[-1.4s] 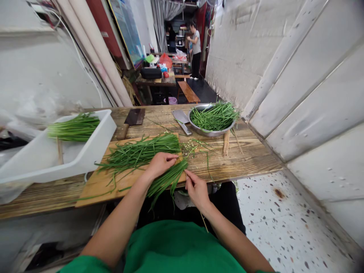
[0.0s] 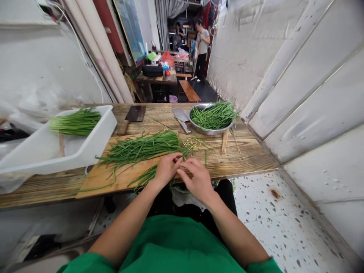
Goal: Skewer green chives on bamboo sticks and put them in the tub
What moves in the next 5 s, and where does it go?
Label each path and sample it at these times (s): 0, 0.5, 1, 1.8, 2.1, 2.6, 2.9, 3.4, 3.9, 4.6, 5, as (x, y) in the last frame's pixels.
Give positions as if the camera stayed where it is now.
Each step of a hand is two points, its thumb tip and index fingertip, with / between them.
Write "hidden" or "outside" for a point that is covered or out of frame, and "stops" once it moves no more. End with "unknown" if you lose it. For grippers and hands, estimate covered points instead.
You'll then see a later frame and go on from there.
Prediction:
bamboo skewer threaded with green chives: (173, 171) (172, 170) (173, 160) (169, 165) stops
left hand: (182, 159)/(184, 156) (180, 163)/(184, 156) (161, 160)/(161, 153) (169, 147)/(170, 145) (172, 149)/(173, 149) (173, 151)/(175, 151) (173, 151)/(175, 151) (173, 151)/(176, 151) (173, 154)/(175, 154) (174, 149)/(176, 152) (173, 151)/(175, 153)
right hand: (182, 169)/(179, 165) (179, 168)/(176, 171) (221, 153)/(221, 156) (188, 179)/(185, 171) stops

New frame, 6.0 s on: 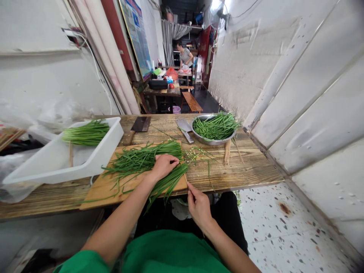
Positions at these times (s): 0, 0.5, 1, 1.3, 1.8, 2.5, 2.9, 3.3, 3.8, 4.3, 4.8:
left hand: (178, 162)/(179, 163) (172, 158)/(174, 158) (172, 156)/(171, 157) (172, 155)/(171, 157) (171, 156)/(170, 157) (173, 158)/(175, 158) (175, 161)/(177, 161) (176, 162)/(179, 161) (177, 162)/(179, 163) stops

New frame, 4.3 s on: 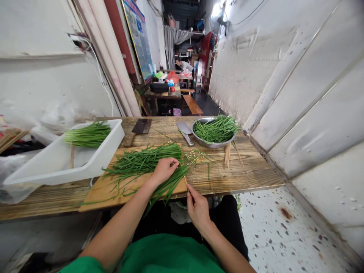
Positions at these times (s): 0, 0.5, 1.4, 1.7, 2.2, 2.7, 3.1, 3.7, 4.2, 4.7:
bamboo skewer threaded with green chives: (175, 177) (174, 177) (179, 173) (178, 172) (170, 159) (164, 160) (169, 164) (164, 171) (177, 159) (196, 151)
left hand: (177, 164)/(179, 166) (179, 166)/(181, 167) (167, 170)/(169, 167) (167, 170)/(168, 170) (153, 168)/(155, 169) (150, 165)/(149, 150) (166, 187)/(163, 141) (155, 158)/(170, 157) (162, 168)/(164, 166) (151, 155)/(151, 151)
right hand: (190, 194)/(185, 184) (190, 194)/(185, 183) (196, 189)/(192, 179) (196, 188)/(192, 177) (192, 179)/(189, 165) (188, 186)/(185, 173) (190, 195)/(186, 184) (195, 195)/(191, 186) (205, 184)/(202, 174) (215, 172)/(212, 164)

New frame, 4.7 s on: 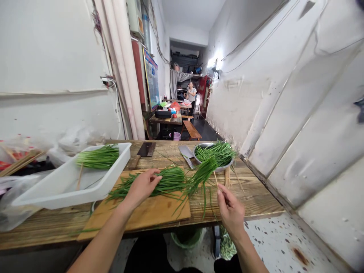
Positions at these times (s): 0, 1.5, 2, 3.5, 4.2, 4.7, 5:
bamboo skewer threaded with green chives: (202, 173) (172, 201) (173, 197) (177, 202) (183, 199) stops
left hand: (163, 176)/(162, 173) (166, 191)/(172, 165) (169, 186)/(171, 164) (176, 175)/(177, 175) (183, 185)/(184, 184) (181, 186)/(182, 186) (184, 187)/(185, 187)
right hand: (219, 193)/(217, 185) (188, 214)/(187, 222) (190, 210)/(187, 213) (196, 217)/(192, 208) (198, 215)/(194, 210) stops

